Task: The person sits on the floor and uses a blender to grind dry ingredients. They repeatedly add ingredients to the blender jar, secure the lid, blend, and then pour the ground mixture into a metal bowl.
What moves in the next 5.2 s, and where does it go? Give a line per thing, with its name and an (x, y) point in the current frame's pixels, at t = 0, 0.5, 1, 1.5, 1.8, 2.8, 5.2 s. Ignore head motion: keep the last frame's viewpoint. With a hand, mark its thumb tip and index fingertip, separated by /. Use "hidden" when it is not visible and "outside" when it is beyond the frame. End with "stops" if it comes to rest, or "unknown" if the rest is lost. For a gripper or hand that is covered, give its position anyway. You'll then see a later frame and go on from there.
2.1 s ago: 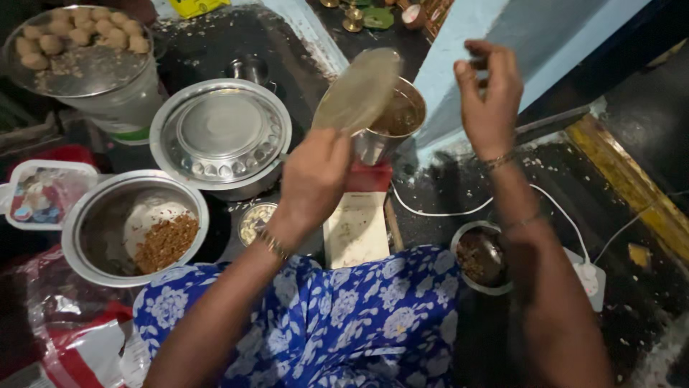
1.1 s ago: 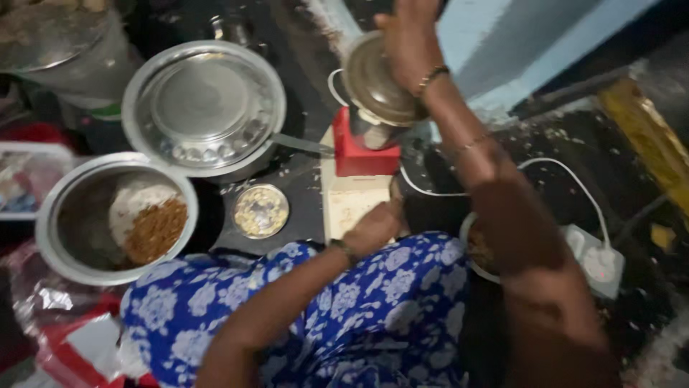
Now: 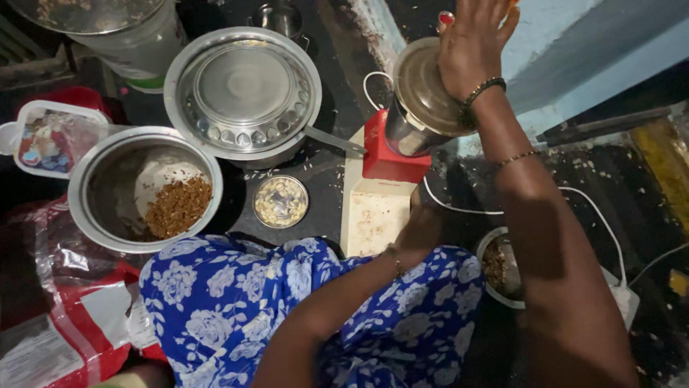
translucent round blender lid: (435, 86) (434, 86) (434, 84) (434, 84) (432, 85) (429, 83) (377, 78)
left hand: (434, 234)/(433, 225) (428, 247)/(434, 226) (419, 240)/(424, 218) (421, 240)/(425, 219) (407, 233)/(412, 216) (424, 220)/(419, 209) outside
right hand: (443, 28)/outside (441, 28)/outside (444, 23)/outside (441, 23)/outside (440, 25)/outside (439, 26)/outside (375, 33)/(382, 12)

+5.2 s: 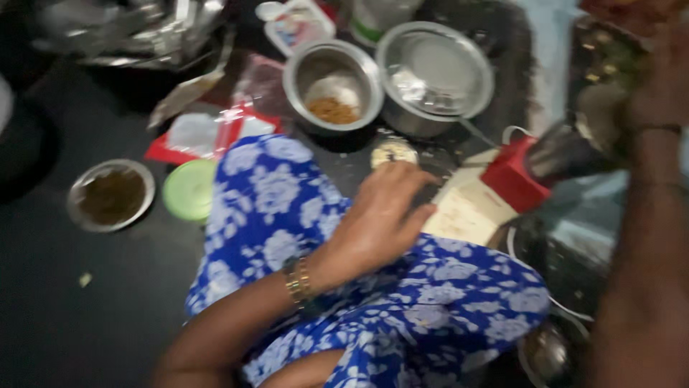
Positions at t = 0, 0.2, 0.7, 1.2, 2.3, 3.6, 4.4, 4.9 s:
translucent round blender lid: (605, 116) (611, 129) (638, 125) outside (476, 245) stops
open metal bowl of ground mixture: (333, 86) (333, 86) (333, 86) (333, 86) (333, 86) (346, 107) (392, 177) (393, 171)
small steel dish of nuts: (394, 154) (394, 154) (394, 154) (394, 154) (394, 154) (410, 176) hidden hidden
left hand: (432, 212)/(433, 184) (439, 206)/(441, 181) (477, 248)/(476, 235) (463, 224)/(461, 215) (387, 124)/(379, 107) (310, 86)/(301, 89) (361, 149)/(355, 148) (364, 140)/(367, 135)
right hand: (625, 90)/(645, 80) (628, 107)/(647, 100) (635, 144)/(637, 143) outside (506, 244)/(518, 236) (415, 190)/(418, 191) (401, 161)/(398, 156) (354, 163)/(356, 161)

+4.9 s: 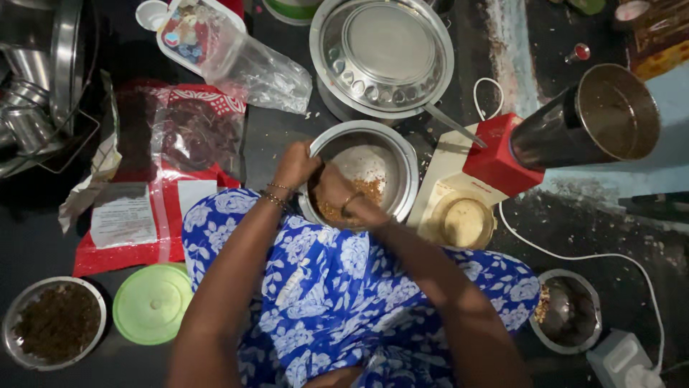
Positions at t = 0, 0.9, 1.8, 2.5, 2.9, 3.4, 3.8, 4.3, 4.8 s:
steel blender jar: (585, 121) (585, 121) (585, 121) (601, 134) (621, 128) (529, 118) (351, 176) (336, 159) (337, 159)
open metal bowl of ground mixture: (358, 176) (362, 177) (363, 173) (377, 177) (377, 177) (371, 177) (349, 181) stops
left hand: (317, 160)/(318, 151) (320, 161)/(320, 152) (326, 156)/(311, 154) (320, 134)/(305, 124) (319, 132)/(308, 123) (329, 129)/(343, 135) (296, 117)/(335, 126) (272, 111)/(293, 111) (278, 113)/(290, 114)
right hand: (315, 185)/(316, 179) (346, 191)/(338, 190) (369, 164)/(366, 162) (591, 149)/(639, 115) (620, 145)/(645, 137) (517, 217)/(534, 212) (366, 243)/(363, 237) (360, 223)/(345, 208) (372, 192)/(350, 173)

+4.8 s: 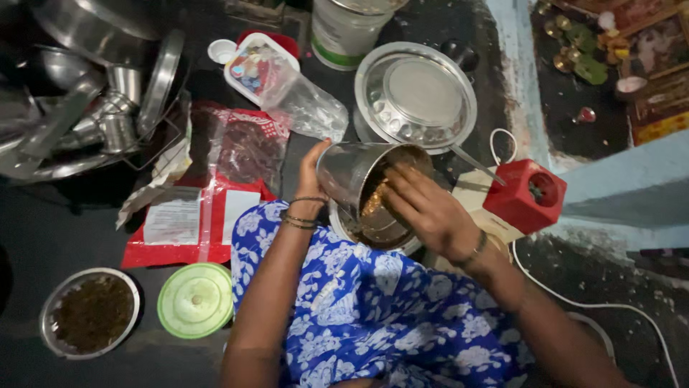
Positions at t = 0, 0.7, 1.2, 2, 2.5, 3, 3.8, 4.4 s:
steel blender jar: (368, 185) (362, 185) (354, 174) (341, 151) (332, 144) (309, 118) (312, 129) (344, 165)
left hand: (322, 141)/(333, 143) (319, 147)/(328, 147) (303, 143)/(312, 142) (291, 141)/(304, 139) (281, 143)/(296, 139) (255, 142)/(271, 133) (261, 141)/(274, 129) (295, 139)/(308, 136)
right hand: (410, 212)/(392, 194) (384, 204)/(378, 196) (382, 211)/(366, 207) (379, 156)/(368, 139) (404, 146)/(391, 131) (384, 173)/(376, 170) (383, 181)/(383, 174) (387, 190)/(364, 174)

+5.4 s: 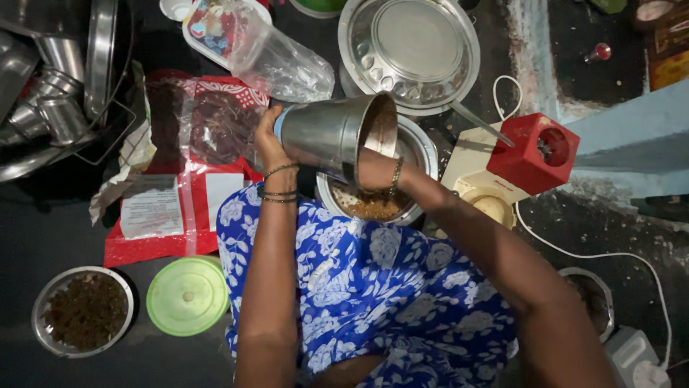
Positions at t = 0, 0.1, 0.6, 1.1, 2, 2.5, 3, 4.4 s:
steel blender jar: (336, 136) (334, 132) (315, 113) (289, 88) (319, 100) (321, 150) (337, 156) (330, 142)
left hand: (271, 108)/(280, 106) (269, 107)/(278, 104) (250, 106)/(260, 100) (220, 109)/(236, 97) (245, 99)/(261, 91) (263, 101)/(294, 93) (280, 98)/(306, 94) (272, 100)/(286, 99)
right hand: (345, 176)/(330, 160) (347, 176)/(330, 161) (382, 115)/(367, 104) (368, 133)/(363, 130) (418, 96)/(400, 90) (343, 148)/(345, 114) (329, 172)/(316, 153) (352, 168)/(354, 166)

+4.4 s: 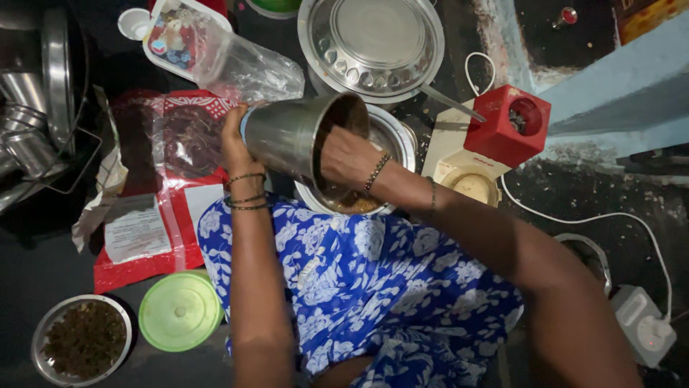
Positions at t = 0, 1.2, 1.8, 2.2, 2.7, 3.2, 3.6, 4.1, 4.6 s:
steel blender jar: (304, 140) (289, 115) (255, 92) (256, 85) (261, 106) (298, 141) (298, 153) (306, 159) (306, 155)
left hand: (238, 106)/(252, 103) (221, 106)/(231, 96) (188, 125)/(202, 111) (189, 127)/(207, 109) (204, 116)/(218, 101) (218, 110)/(228, 103) (225, 106)/(250, 96) (239, 115)/(264, 108) (241, 111)/(251, 109)
right hand: (328, 163)/(331, 161) (326, 130)/(308, 117) (339, 145)/(331, 134) (332, 139)/(334, 133) (357, 127)/(365, 127) (378, 108)/(375, 102) (292, 147)/(283, 142) (278, 184)/(272, 165) (313, 164)/(309, 157)

